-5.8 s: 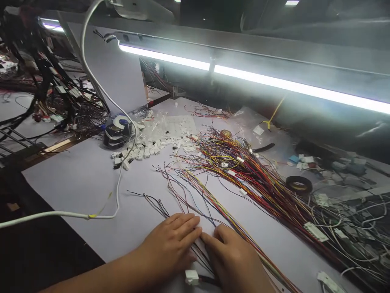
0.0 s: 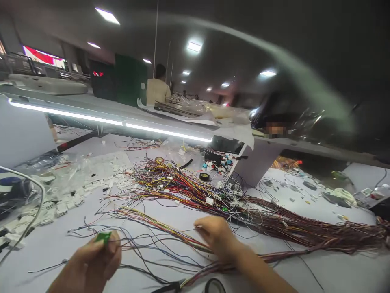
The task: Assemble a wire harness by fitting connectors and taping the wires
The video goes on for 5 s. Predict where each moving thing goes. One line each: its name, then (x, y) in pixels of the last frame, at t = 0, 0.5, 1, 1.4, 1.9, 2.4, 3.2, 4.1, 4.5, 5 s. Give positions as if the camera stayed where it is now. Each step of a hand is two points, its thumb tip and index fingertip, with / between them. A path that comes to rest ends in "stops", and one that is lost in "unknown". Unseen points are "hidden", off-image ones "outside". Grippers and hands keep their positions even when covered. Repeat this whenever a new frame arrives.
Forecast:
small green connector: hidden (92, 238) (99, 242) (98, 233) (104, 237) (108, 239) (107, 239) (108, 241) (109, 242) (106, 240)
multicolored wire harness with taped branches: hidden (170, 289) (164, 292) (136, 270) (127, 273) (137, 275) (140, 270) (130, 267) (133, 272) (130, 270)
right hand: (197, 231)/(196, 225) (236, 208)/(234, 209) unknown

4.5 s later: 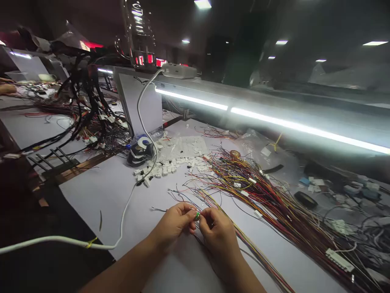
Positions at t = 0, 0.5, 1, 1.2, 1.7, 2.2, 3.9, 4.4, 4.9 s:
small green connector: (197, 216) (193, 211) (193, 212) (194, 214) (193, 214) (193, 215) (189, 213) (190, 219) (194, 215)
multicolored wire harness with taped branches: (216, 260) (215, 258) (212, 256) (212, 257) (207, 255) (215, 271) (198, 222) (195, 232) (207, 257)
left hand: (198, 211)/(196, 212) (195, 207)/(192, 207) (195, 208)/(193, 210) (195, 208)/(192, 212) (195, 210)/(192, 212) (196, 208)/(194, 213) (198, 214)/(201, 218) (196, 224)/(202, 219) (208, 227)/(209, 227)

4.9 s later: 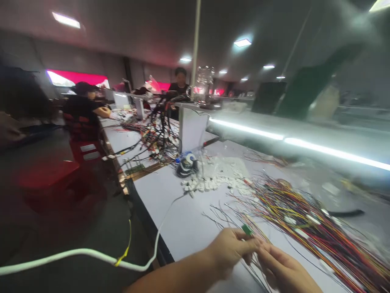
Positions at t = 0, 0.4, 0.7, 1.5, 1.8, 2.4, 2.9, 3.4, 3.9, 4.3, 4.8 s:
black tape roll: hidden outside outside (294, 259) (288, 254) (262, 265) (271, 261) (290, 277) (286, 289) outside outside
small green connector: (247, 230) (245, 218) (245, 214) (253, 231) (252, 233) (248, 224) (257, 237) (250, 231) (241, 223) (254, 223) (262, 219)
multicolored wire harness with taped branches: (262, 278) outside outside outside outside outside outside outside outside outside outside
left hand: (265, 245)/(263, 248) (257, 232)/(258, 230) (251, 230)/(256, 226) (264, 257)/(267, 243) (273, 255)/(268, 248) (262, 235)/(260, 240) (270, 246)/(273, 254) (260, 239)/(269, 249) (254, 232)/(264, 246) (264, 232)/(272, 243) (285, 255)/(290, 268)
right hand: (258, 248)/(260, 265) outside unknown

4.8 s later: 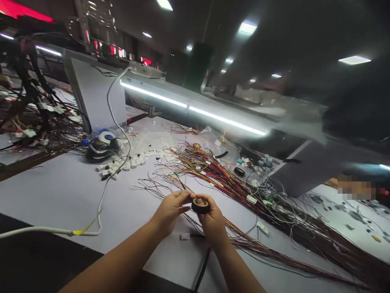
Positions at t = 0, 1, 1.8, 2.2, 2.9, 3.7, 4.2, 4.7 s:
black tape roll: (200, 206) (216, 203) (228, 210) (226, 220) (234, 219) (239, 227) (226, 226) (225, 230)
small green connector: (176, 175) (176, 169) (187, 157) (224, 170) (190, 164) (185, 159) (248, 205) (210, 156)
multicolored wire harness with taped branches: (212, 238) (222, 228) (228, 229) (225, 234) (226, 237) (229, 236) (225, 238) (218, 239)
left hand: (189, 191)/(192, 197) (192, 181)/(194, 183) (210, 192)/(208, 201) (228, 198)/(224, 205) (216, 207)/(215, 214) (219, 205)/(215, 214) (235, 214)/(227, 220) (221, 199)/(215, 207)
right hand: (198, 201)/(194, 197) (210, 205)/(205, 199) (217, 212)/(213, 206) (221, 222)/(220, 207) (224, 219)/(218, 214) (227, 229)/(223, 219) (225, 233)/(223, 225) (224, 238)/(216, 221)

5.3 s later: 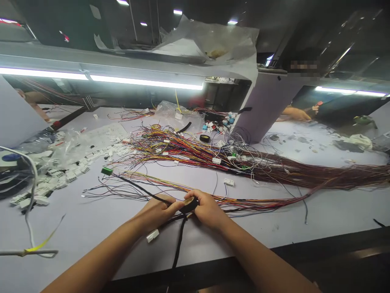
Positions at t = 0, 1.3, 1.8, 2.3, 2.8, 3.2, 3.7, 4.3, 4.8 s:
black tape roll: (190, 204) hidden hidden (222, 168) (229, 178) stops
small green connector: (107, 171) (83, 237) (85, 226) (84, 251) (83, 278) hidden hidden hidden (83, 265)
multicolored wire harness with taped branches: (186, 215) (181, 211) (180, 211) (182, 213) (182, 215) (181, 217) (185, 215) (174, 216) (175, 220)
left hand: (183, 202)/(171, 216) (177, 210)/(179, 220) (174, 200)/(174, 211) (137, 236)/(150, 239) (179, 255)/(178, 221) (161, 245)/(177, 222) (177, 215)/(182, 220) (116, 204)/(114, 210) (76, 213)/(83, 208)
right hand: (194, 208)/(185, 201) (185, 212)/(185, 214) (176, 236)/(179, 248) (225, 176)/(217, 166) (195, 212)/(187, 208) (188, 217)/(182, 215) (191, 210)/(188, 213) (157, 221)/(157, 217) (143, 206)/(139, 207)

